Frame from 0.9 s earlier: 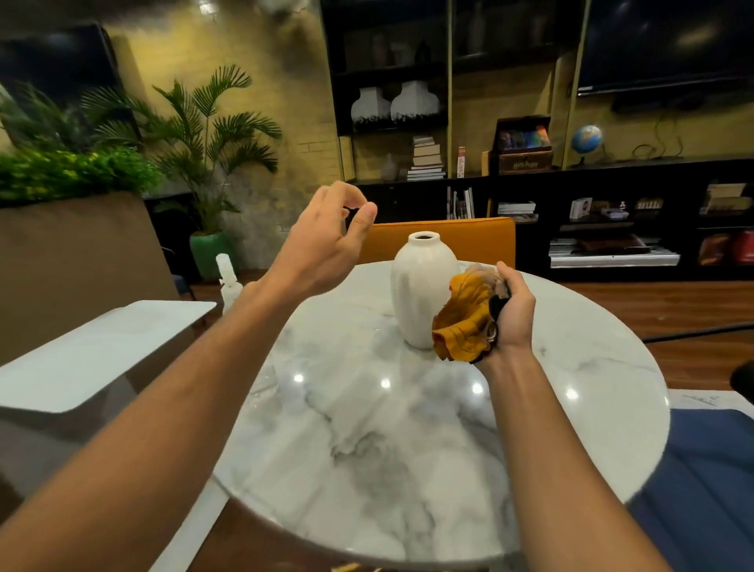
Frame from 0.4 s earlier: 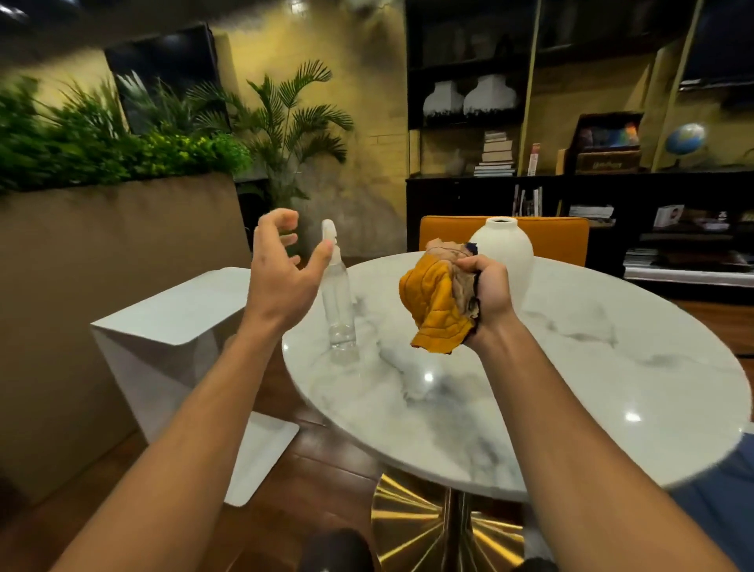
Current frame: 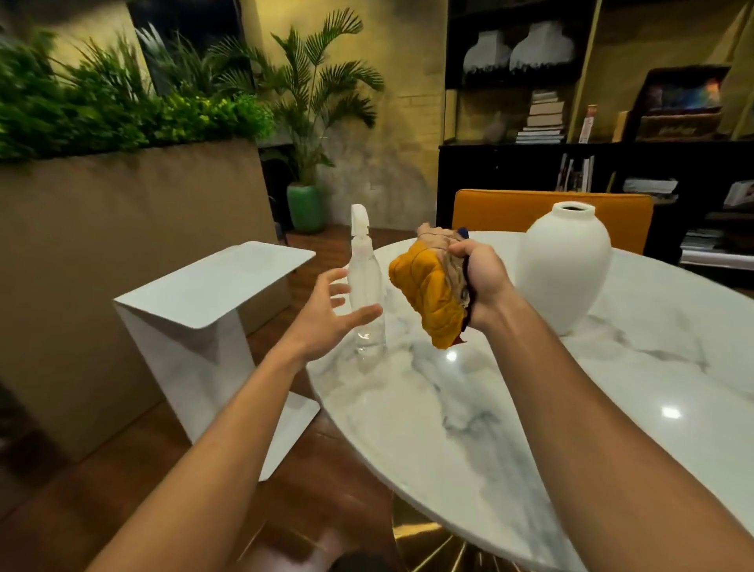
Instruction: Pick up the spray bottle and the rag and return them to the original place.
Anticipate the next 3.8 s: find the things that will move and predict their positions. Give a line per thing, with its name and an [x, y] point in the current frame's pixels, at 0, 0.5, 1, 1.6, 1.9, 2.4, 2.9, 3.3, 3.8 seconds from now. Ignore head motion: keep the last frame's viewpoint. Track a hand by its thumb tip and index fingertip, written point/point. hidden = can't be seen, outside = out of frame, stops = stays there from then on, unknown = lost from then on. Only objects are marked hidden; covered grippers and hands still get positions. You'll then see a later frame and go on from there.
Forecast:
clear spray bottle: [365, 283] [332, 193] [211, 76] [158, 99] [168, 146] [190, 188] [219, 217] stops
yellow and beige rag: [432, 284] [395, 199] [312, 96] [281, 112] [258, 146] [248, 188] [249, 211] [255, 223] [241, 235]
left hand: [383, 306]/[350, 270] [356, 222]/[343, 216] [243, 113]/[234, 114] [190, 119]/[164, 125] [189, 160]/[170, 159] [206, 198]/[193, 194] [230, 223]/[220, 222] [230, 231]/[214, 225] [223, 232]/[230, 235]
right hand: [449, 252]/[427, 250] [413, 167]/[393, 174] [310, 80]/[312, 74] [285, 105]/[280, 103] [264, 141]/[257, 139] [246, 180]/[244, 188] [254, 210]/[245, 206] [257, 219]/[254, 223] [247, 228]/[248, 233]

